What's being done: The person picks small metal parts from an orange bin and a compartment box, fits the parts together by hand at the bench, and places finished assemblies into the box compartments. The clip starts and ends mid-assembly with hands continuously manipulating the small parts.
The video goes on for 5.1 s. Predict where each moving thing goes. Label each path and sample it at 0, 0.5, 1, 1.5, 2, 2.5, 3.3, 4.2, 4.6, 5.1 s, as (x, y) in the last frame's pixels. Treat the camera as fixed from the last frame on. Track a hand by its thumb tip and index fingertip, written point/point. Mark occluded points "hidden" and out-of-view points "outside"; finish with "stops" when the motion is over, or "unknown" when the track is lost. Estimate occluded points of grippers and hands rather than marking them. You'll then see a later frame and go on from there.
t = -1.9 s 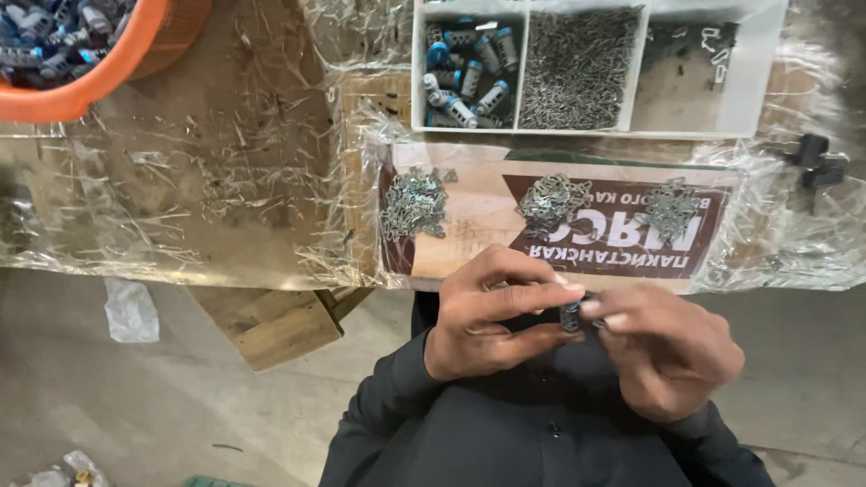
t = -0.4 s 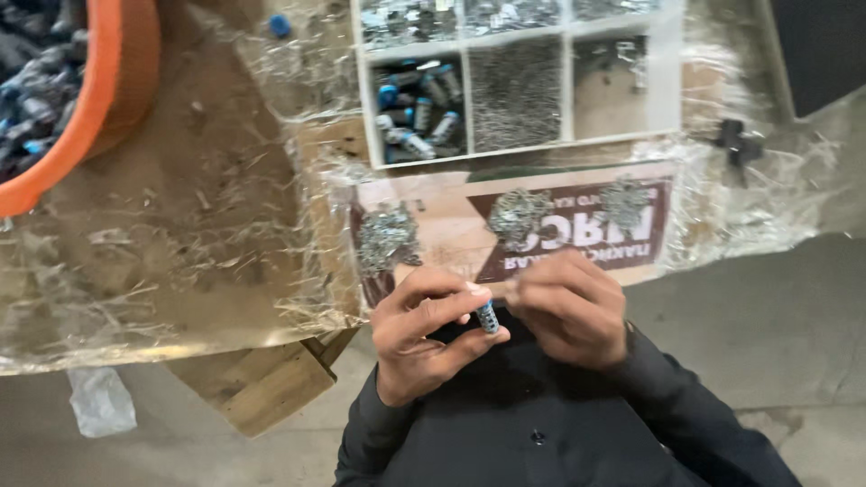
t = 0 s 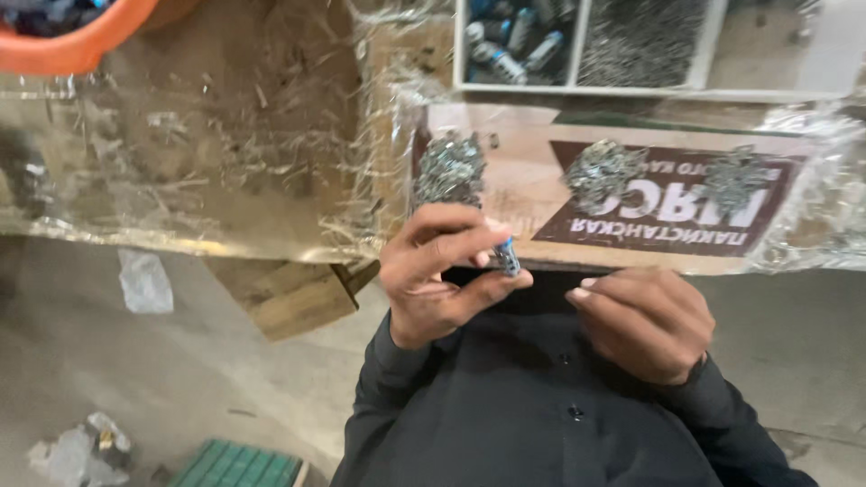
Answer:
grey lock cylinder with blue cap: (507, 257) (511, 266) (518, 283) (604, 288) (614, 278) (612, 280) (626, 309) (621, 282) (623, 291) (617, 286)
left hand: (522, 277)/(499, 233) (525, 286)/(500, 243) (533, 304)/(515, 259) (601, 308)/(613, 268) (607, 297)/(621, 252) (607, 301)/(622, 255) (611, 322)/(641, 288) (611, 306)/(630, 258) stops
right hand: (580, 293)/(586, 290) (568, 265)/(571, 241) (545, 249)/(543, 220) (656, 309)/(669, 304) (638, 287)/(642, 274) (624, 272)/(665, 269) (633, 308)/(650, 272) (654, 294)/(678, 293) (625, 292)/(646, 288) (654, 240)/(686, 219)

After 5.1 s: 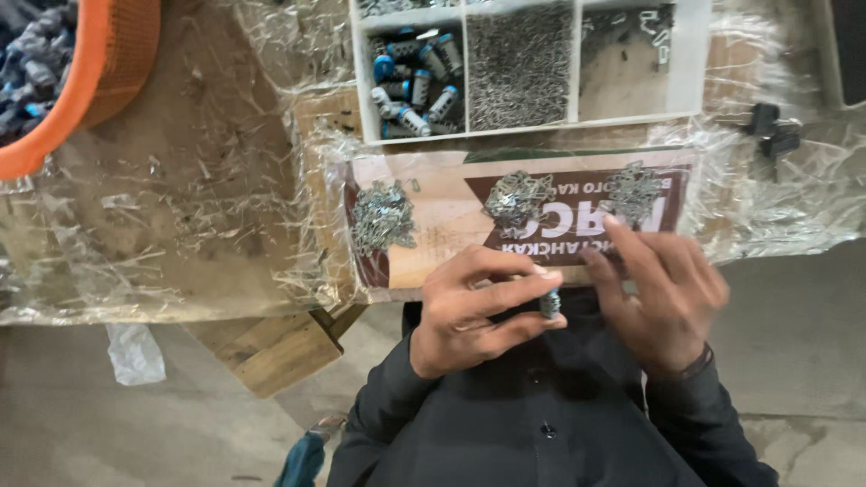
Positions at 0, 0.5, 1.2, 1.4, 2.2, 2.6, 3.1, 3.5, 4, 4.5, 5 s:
grey lock cylinder with blue cap: (551, 302) (554, 298) (557, 294) (561, 302) (553, 299) (547, 298) (551, 300) (542, 286) (547, 270) (541, 279) (543, 300)
black-headed keys on a ring: (770, 131) (770, 131) (770, 131) (770, 131) (770, 131) (770, 131) (770, 131) (770, 131) (649, 279) (607, 279) (572, 300)
left hand: (553, 321)/(553, 275) (559, 319)/(558, 271) (554, 313)/(563, 274) (553, 319)/(565, 280) (553, 318)/(552, 276) (549, 319)/(542, 270) (551, 327)/(547, 274) (534, 297)/(545, 274) (545, 283)/(551, 256) (541, 287)/(543, 263) (545, 311)/(535, 288)
right hand: (591, 252)/(611, 229) (581, 316)/(576, 294) (570, 299)/(584, 289) (571, 315)/(576, 287) (595, 283)/(603, 271) (566, 304)/(584, 297) (575, 305)/(575, 265) (728, 199)/(753, 178) (660, 263)/(681, 249) (607, 280)/(625, 263) (569, 299)/(581, 282)

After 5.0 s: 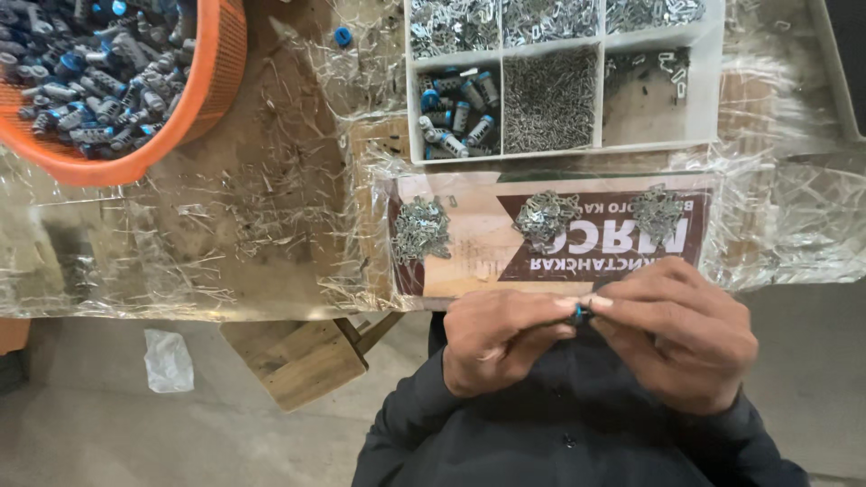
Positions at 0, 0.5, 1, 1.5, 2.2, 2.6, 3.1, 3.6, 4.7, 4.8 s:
grey lock cylinder with blue cap: hidden hidden hidden hidden hidden hidden (462, 112) (552, 199) (509, 75) (514, 78)
black-headed keys on a ring: hidden hidden hidden hidden (817, 183) (790, 148) (804, 152) stops
left hand: (573, 325)/(564, 302) (520, 304)/(487, 265) (499, 263)/(485, 244) (514, 257)/(502, 234) (449, 171)/(466, 135) (483, 134)/(486, 106) (478, 116)/(480, 92) (561, 217)/(539, 199) (514, 95)/(500, 35) (517, 98)/(513, 36)
right hand: (597, 315)/(608, 298) (747, 142)/(757, 71) outside outside (810, 203)/(824, 186) (777, 166)/(795, 151) (713, 437)/(673, 429) (563, 203)/(548, 166) (571, 81)/(582, 46) (546, 101)/(557, 79)

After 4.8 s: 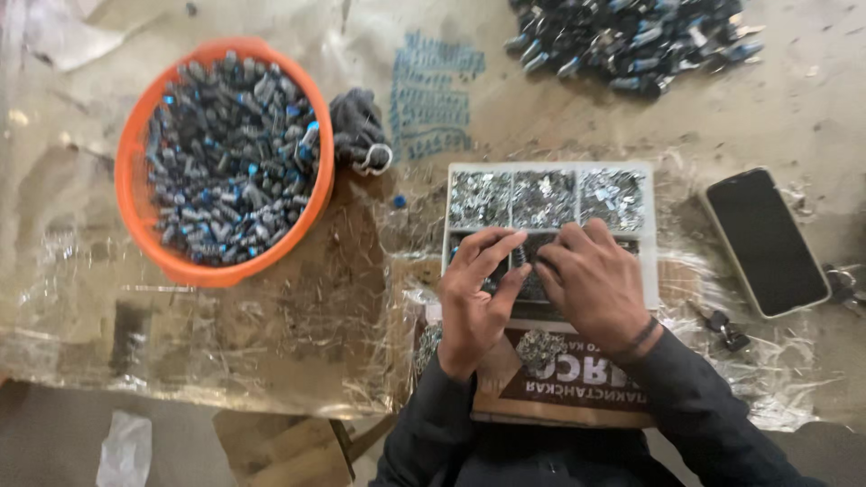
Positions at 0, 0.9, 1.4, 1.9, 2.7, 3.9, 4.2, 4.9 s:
grey lock cylinder with blue cap: (518, 257) (530, 264) (531, 265) stops
left hand: (520, 269)/(519, 234) (534, 279)/(519, 244) (534, 280)/(528, 249) (541, 285)/(526, 253) (538, 283)/(524, 253) (537, 286)/(529, 255) (543, 288)/(530, 256) (536, 284)/(528, 256)
right hand: (539, 268)/(548, 254) (554, 269)/(552, 263) (549, 273)/(552, 265) (555, 268)/(553, 262) (542, 256)/(540, 243) (551, 265)/(551, 259) (560, 259)/(555, 261) (551, 267)/(552, 263)

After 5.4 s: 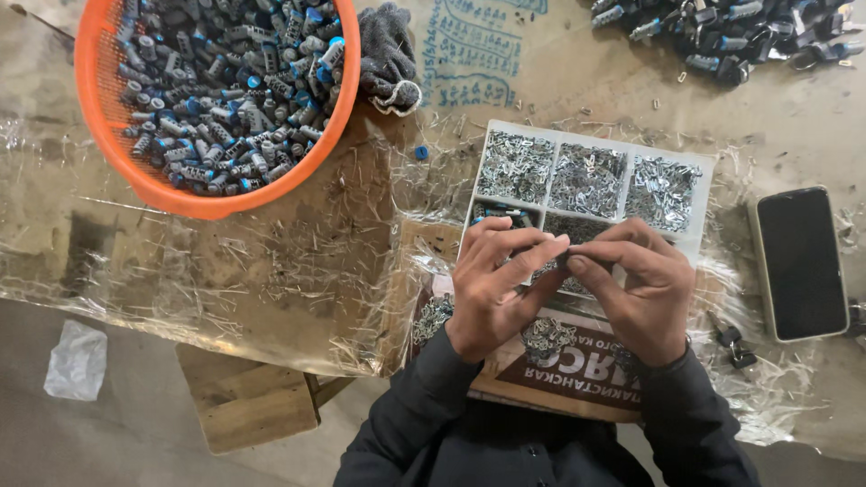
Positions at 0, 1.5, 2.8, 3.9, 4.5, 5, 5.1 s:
grey lock cylinder with blue cap: (563, 257) (563, 257) (561, 256) (559, 258) (560, 267) (569, 364) (587, 426)
left hand: (563, 272)/(563, 242) (561, 268)/(561, 240) (564, 268)/(556, 238) (561, 267)/(554, 235) (568, 277)/(556, 247) (580, 384)/(569, 346) (585, 429)/(584, 411)
right hand: (576, 261)/(579, 248) (582, 263)/(585, 250) (580, 238)/(589, 229) (582, 253)/(580, 246) (634, 260)/(634, 253) (605, 442)/(593, 400) (604, 454)/(604, 404)

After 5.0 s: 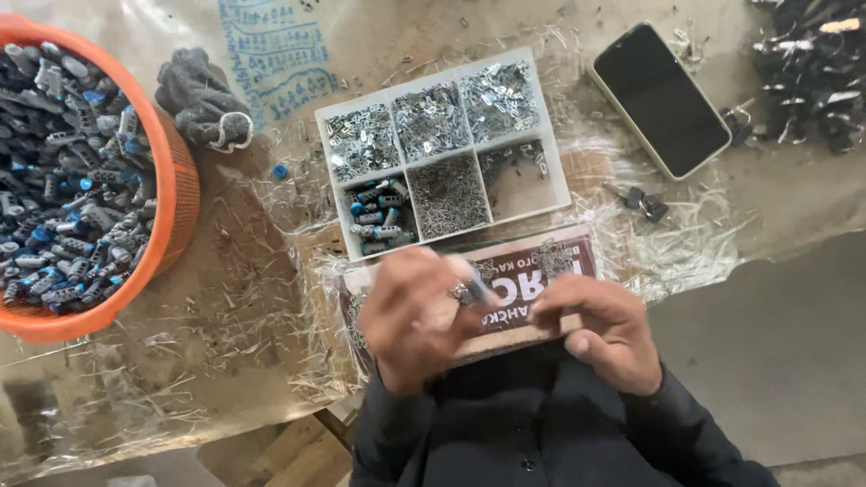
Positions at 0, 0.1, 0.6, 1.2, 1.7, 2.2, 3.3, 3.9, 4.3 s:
grey lock cylinder with blue cap: (478, 289) (526, 337) (437, 343) (470, 337) (486, 338) (519, 345) (519, 347) (520, 344) (481, 338)
left hand: (501, 303)/(465, 273) (532, 341)/(514, 325) (456, 355)/(419, 333) (486, 346)/(456, 325) (502, 350)/(476, 325) (523, 362)/(514, 328) (524, 364)/(511, 328) (524, 362)/(511, 328) (493, 358)/(468, 322)
right hand: (553, 344)/(533, 311) (557, 356)/(545, 310) (547, 340)/(559, 299) (530, 347)/(556, 290) (542, 351)/(533, 325) (550, 335)/(557, 327) (534, 334)/(536, 328) (538, 337)/(531, 314) (513, 346)/(515, 290)

